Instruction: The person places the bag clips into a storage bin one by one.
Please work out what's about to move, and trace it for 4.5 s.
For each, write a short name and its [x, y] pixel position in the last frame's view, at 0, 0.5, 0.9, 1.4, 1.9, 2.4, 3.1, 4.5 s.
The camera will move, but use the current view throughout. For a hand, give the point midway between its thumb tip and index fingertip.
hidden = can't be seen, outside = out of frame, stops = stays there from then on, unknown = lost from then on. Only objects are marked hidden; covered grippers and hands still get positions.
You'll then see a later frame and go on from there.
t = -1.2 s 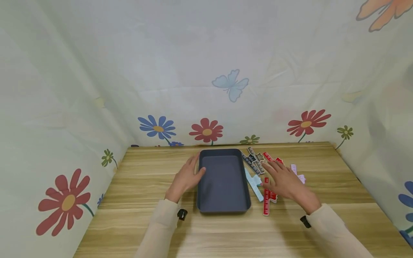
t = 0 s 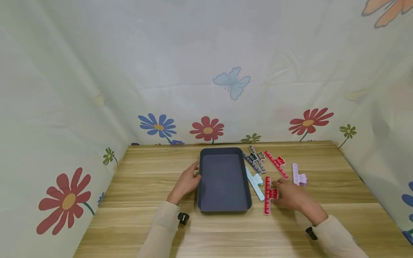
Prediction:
red bag clip: [268, 195] [268, 195] [268, 195] [268, 194] [270, 189] [268, 183] [263, 175] [239, 165]
right hand: [266, 191] [265, 193] [265, 193] [265, 192] [267, 186] [266, 179] [260, 172] [237, 162]

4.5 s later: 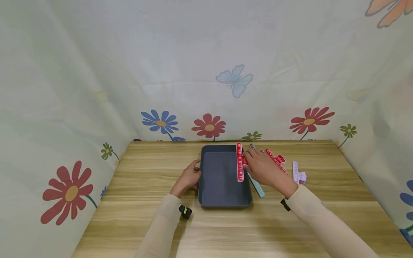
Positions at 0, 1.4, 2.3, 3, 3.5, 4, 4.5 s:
red bag clip: [240, 162] [216, 165] [212, 165] [209, 168] stops
right hand: [238, 160] [216, 164] [210, 161] [208, 163] [206, 164] [207, 162] [215, 157]

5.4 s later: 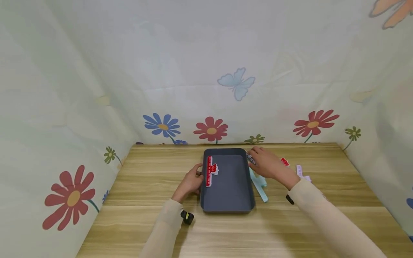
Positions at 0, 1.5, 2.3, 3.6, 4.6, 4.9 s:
right hand: [243, 158] [254, 175] [253, 179] [256, 177] [259, 174] [259, 172]

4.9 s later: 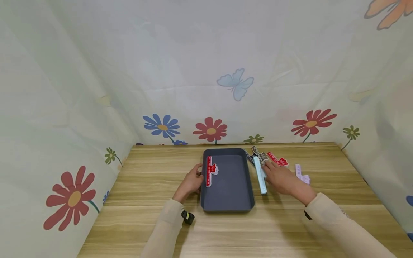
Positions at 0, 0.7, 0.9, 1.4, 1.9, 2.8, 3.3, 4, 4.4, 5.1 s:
light blue bag clip: [260, 175] [256, 172] [253, 171] [245, 167] [238, 165] [224, 164] [219, 169] [222, 169] [219, 170] [217, 170]
right hand: [258, 171] [253, 168] [251, 167] [244, 164] [237, 162] [223, 162] [217, 164] [220, 165] [217, 166] [215, 167]

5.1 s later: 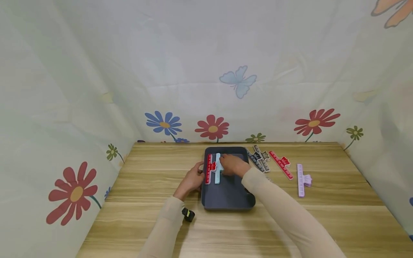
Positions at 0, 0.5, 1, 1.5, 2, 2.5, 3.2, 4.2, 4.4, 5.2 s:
right hand: [217, 165] [216, 165] [216, 164] [223, 162] [235, 161] [250, 162] [274, 168] [299, 177] stops

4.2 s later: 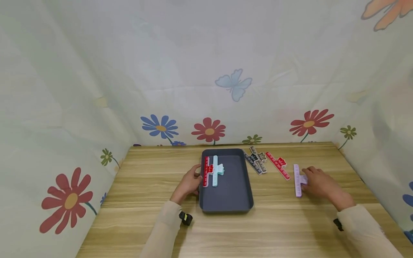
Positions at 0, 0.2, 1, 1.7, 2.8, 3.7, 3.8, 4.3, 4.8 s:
lavender bag clip: [298, 181] [298, 181] [298, 180] [296, 175] [286, 167] [265, 159] [263, 159] [250, 158] [240, 162]
right hand: [295, 177] [295, 179] [294, 178] [292, 174] [280, 164] [260, 156] [257, 156] [245, 156] [237, 159]

